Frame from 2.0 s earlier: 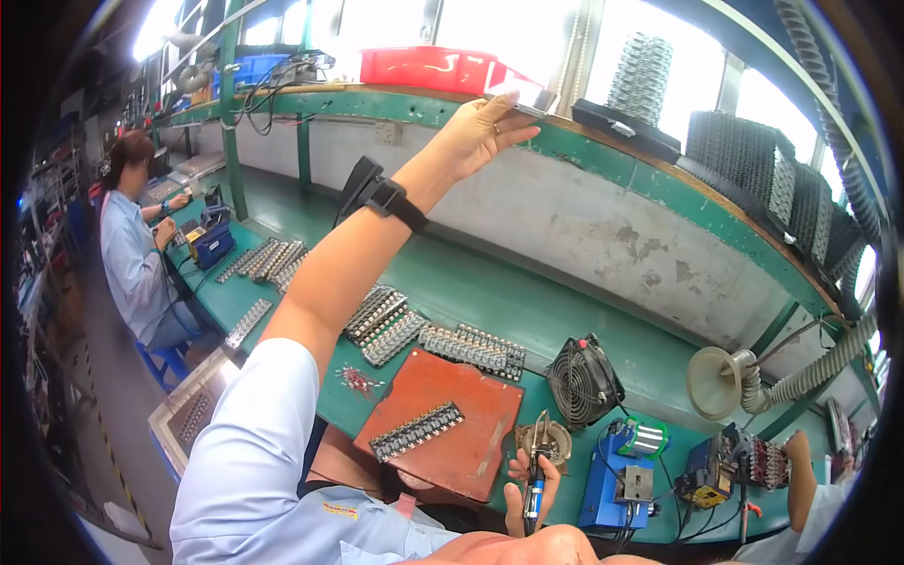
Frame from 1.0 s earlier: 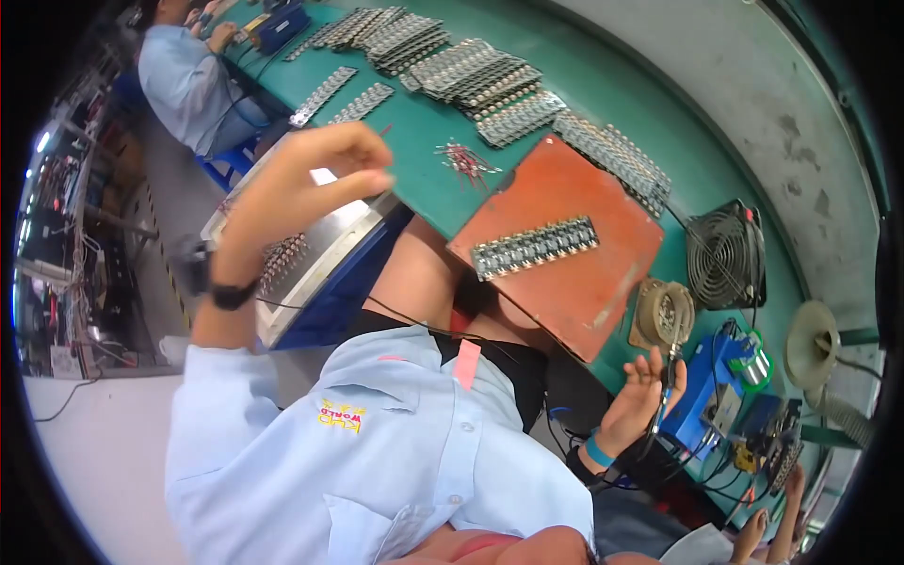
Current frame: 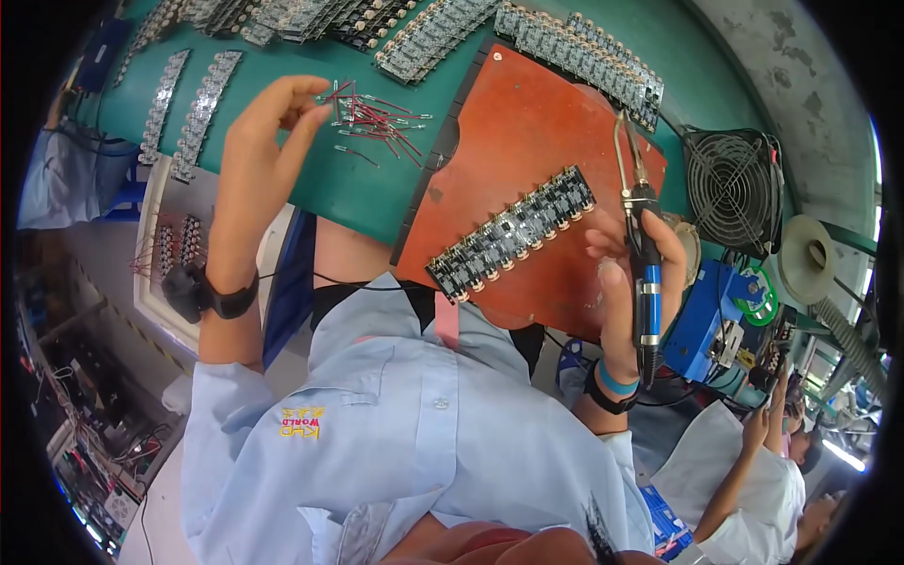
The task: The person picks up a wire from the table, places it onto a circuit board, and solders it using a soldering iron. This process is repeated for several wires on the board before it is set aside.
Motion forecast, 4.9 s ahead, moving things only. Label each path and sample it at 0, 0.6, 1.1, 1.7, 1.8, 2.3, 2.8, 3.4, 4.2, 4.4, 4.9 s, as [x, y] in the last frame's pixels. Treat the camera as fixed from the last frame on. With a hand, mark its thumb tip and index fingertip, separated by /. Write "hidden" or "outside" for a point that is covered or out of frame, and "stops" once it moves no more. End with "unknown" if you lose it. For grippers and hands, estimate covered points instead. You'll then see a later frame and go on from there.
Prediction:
blue and black soldering iron: [643, 247] [602, 232] [608, 263] [602, 313] [591, 318] [587, 259] [591, 265] [628, 261] [602, 278] [609, 272] [617, 276]
long circuit board strip: [511, 233] [504, 237] [512, 223] [509, 252] stops
short red wire: [333, 93] hidden hidden [496, 222] [501, 219] [523, 287] [528, 295] [491, 181] stops
left hand: [322, 111]/[319, 96] [459, 305]/[461, 304] [454, 281]/[455, 278] [473, 227]/[472, 227] [473, 226]/[472, 225] [502, 298]/[495, 293] [509, 303]/[499, 298] [475, 172]/[478, 148] stops
right hand: [617, 265]/[647, 212] [576, 246]/[605, 199] [579, 273]/[604, 231] [572, 334]/[603, 292] [568, 341]/[599, 297] [545, 291]/[584, 232] [551, 297]/[602, 242] [616, 290]/[644, 238] [595, 336]/[628, 276] [602, 336]/[629, 277] [614, 328]/[641, 279]

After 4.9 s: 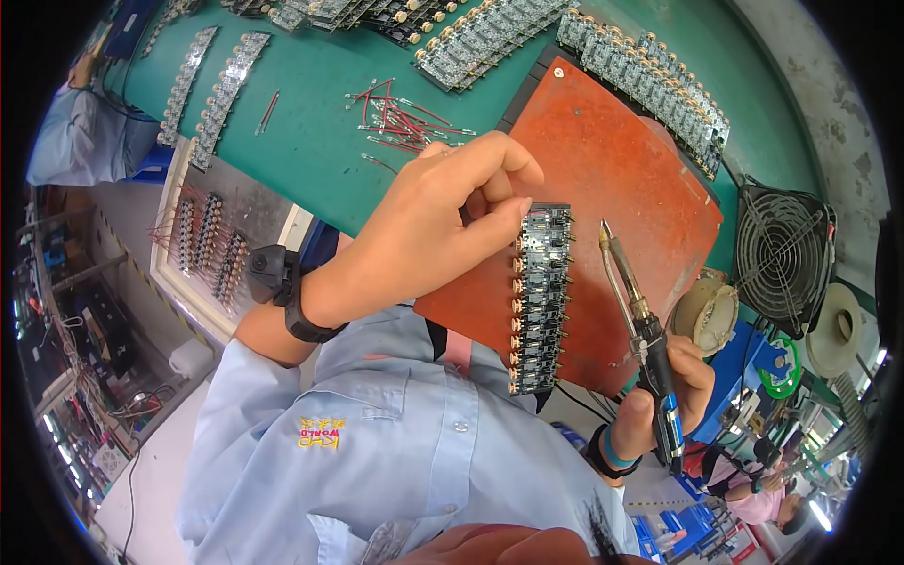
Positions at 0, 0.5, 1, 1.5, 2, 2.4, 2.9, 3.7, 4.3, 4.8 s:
blue and black soldering iron: [650, 343] [620, 348] [612, 341] [606, 341] [643, 344] [644, 321] [663, 326] [634, 303] [637, 304] [655, 352]
short red wire: [537, 216] [536, 216] [535, 216] [535, 218] [535, 218] [521, 215] [503, 215] stops
short red wire: hidden hidden hidden hidden hidden hidden hidden [580, 341] [572, 334] [540, 243]
left hand: [517, 206]/[526, 186] [517, 215]/[528, 191] [520, 218]/[530, 194] [518, 215]/[528, 192] [519, 214]/[529, 191] [515, 218]/[521, 193] [372, 165]/[364, 162] [553, 337]/[566, 325] [537, 329]/[550, 322] [505, 241]/[508, 236]
right hand: [634, 402]/[674, 348] [594, 397]/[651, 360] [586, 392]/[639, 347] [579, 385]/[635, 347] [604, 404]/[673, 360] [625, 384]/[674, 335] [658, 363]/[686, 314] [593, 330]/[632, 289] [607, 330]/[641, 287] [634, 425]/[684, 352]

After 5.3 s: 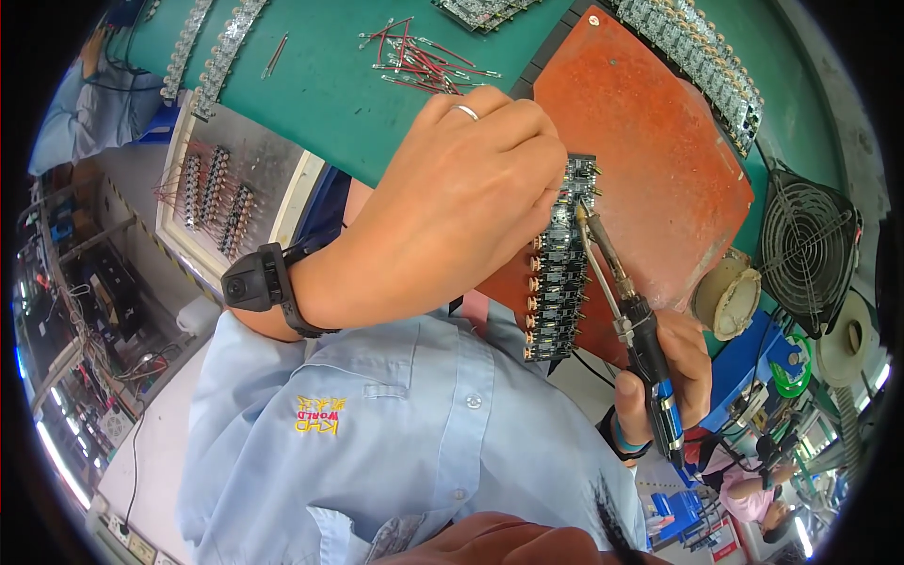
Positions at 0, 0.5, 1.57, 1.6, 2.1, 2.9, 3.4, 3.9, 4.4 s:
blue and black soldering iron: [640, 328] [633, 321] [684, 320] [691, 315] [683, 304] [658, 280] [670, 282] [659, 280] [675, 342]
short red wire: [569, 196] [566, 194] [531, 188] stops
short red wire: hidden hidden hidden hidden [423, 100] [605, 301] [598, 296] [584, 301] [563, 218]
left hand: [533, 188]/[534, 184] [535, 189]/[535, 184] [482, 137]/[478, 122] [455, 123]/[449, 108] [400, 102]/[399, 93] [562, 300]/[586, 288] [563, 294]/[580, 284] [543, 293]/[556, 286] [529, 212]/[535, 209]
right hand: [608, 376]/[665, 331] [603, 366]/[658, 323] [662, 372]/[702, 318] [667, 368]/[704, 315] [668, 343]/[703, 292] [616, 308]/[656, 268] [626, 306]/[667, 268] [628, 317]/[669, 268] [652, 415]/[702, 345]

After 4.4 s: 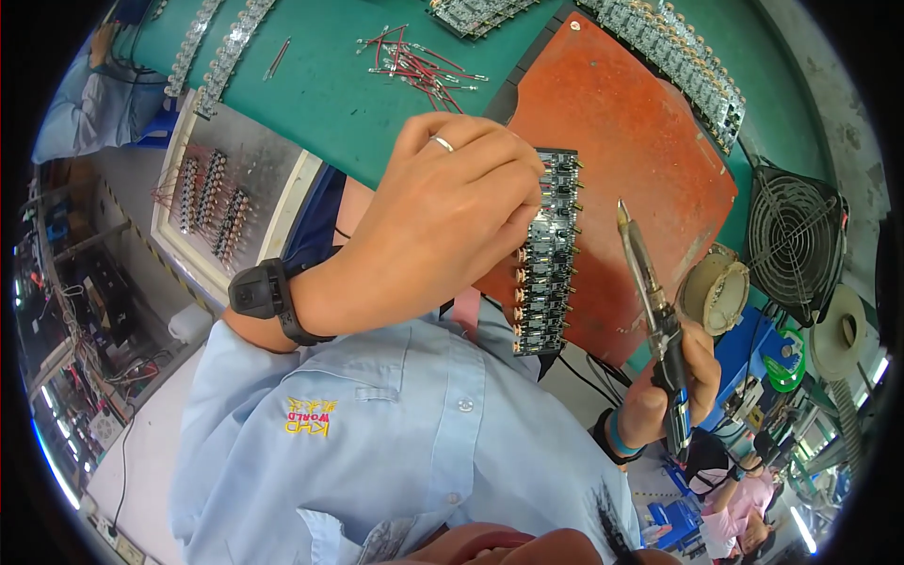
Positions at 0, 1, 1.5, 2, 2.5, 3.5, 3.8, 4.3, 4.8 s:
blue and black soldering iron: [664, 332] [616, 334] [612, 332] [660, 323] [666, 304] [662, 306] [657, 300] [650, 299] [646, 296]
short red wire: [548, 212] [546, 210] [544, 209] [543, 211] [510, 205] stops
short red wire: hidden hidden hidden hidden hidden [397, 98] [374, 94] [431, 139] [564, 298]
left hand: [515, 208]/[521, 203] [518, 211]/[520, 204] [517, 212]/[521, 203] [517, 212]/[525, 204] [521, 451]/[562, 465] [377, 115]/[373, 106] [351, 115]/[345, 104] [399, 151]/[408, 140] [509, 298]/[541, 294]
right hand: [645, 404]/[692, 334] [584, 378]/[638, 338] [580, 382]/[636, 337] [634, 382]/[685, 331] [653, 347]/[690, 294] [648, 348]/[681, 285] [642, 343]/[677, 283] [637, 352]/[671, 288] [598, 332]/[646, 274]

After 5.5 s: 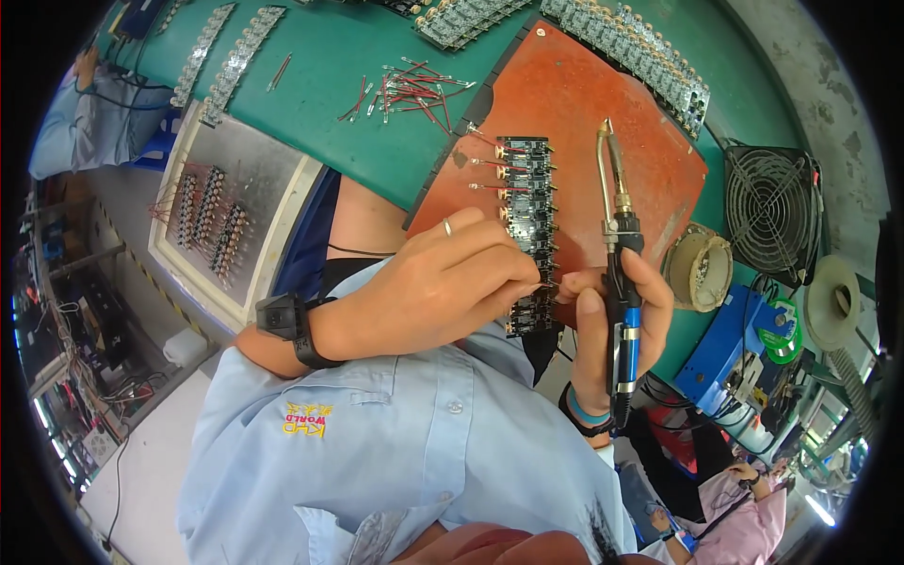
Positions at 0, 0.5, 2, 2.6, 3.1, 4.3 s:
blue and black soldering iron: [623, 266] [609, 261] [595, 321] [649, 300] [645, 283] [611, 273]
short red wire: [548, 284] [543, 285] hidden hidden [494, 210] [494, 210]
short red wire: [353, 106] [353, 106] [353, 106] [353, 106] [364, 91] [539, 286]
right hand: [583, 291]/[622, 250] [576, 299]/[612, 258] [574, 367]/[621, 321] [641, 354]/[673, 301] [636, 312]/[663, 274] [569, 314]/[610, 263]

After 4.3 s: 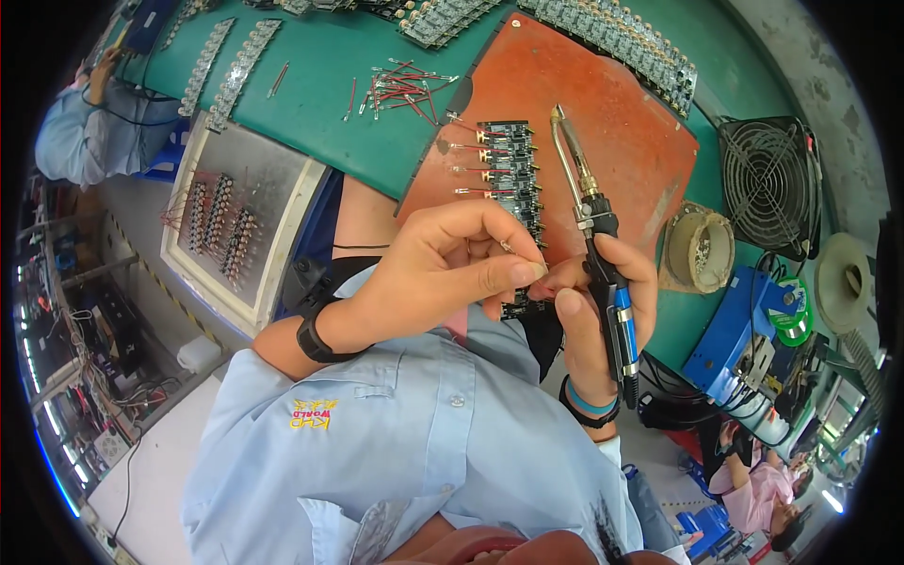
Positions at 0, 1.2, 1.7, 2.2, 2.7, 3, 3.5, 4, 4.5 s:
blue and black soldering iron: [600, 247] [628, 254] [628, 313] [591, 319] [590, 319] [630, 313] [637, 267] [636, 255] [616, 239]
short red wire: [523, 258] [516, 244] [509, 210] [509, 210] [511, 210] [512, 209] [487, 210] stops
short red wire: [350, 97] [350, 97] [350, 97] [350, 97] [350, 97] [350, 97] [350, 97] [343, 125] [536, 266]
left hand: [524, 276]/[526, 265] [488, 257]/[495, 245] [486, 216]/[485, 209] [488, 215]/[484, 209] [490, 213]/[488, 208] [490, 212]/[486, 206] [365, 140]/[354, 127] [347, 135]/[344, 128] [487, 276]/[508, 256]
right hand: [559, 292]/[598, 237] [596, 287]/[641, 231] [607, 371]/[660, 318] [575, 364]/[616, 322] [571, 365]/[613, 323] [602, 374]/[653, 325] [631, 327]/[664, 271] [630, 308]/[657, 248] [572, 278]/[615, 221]

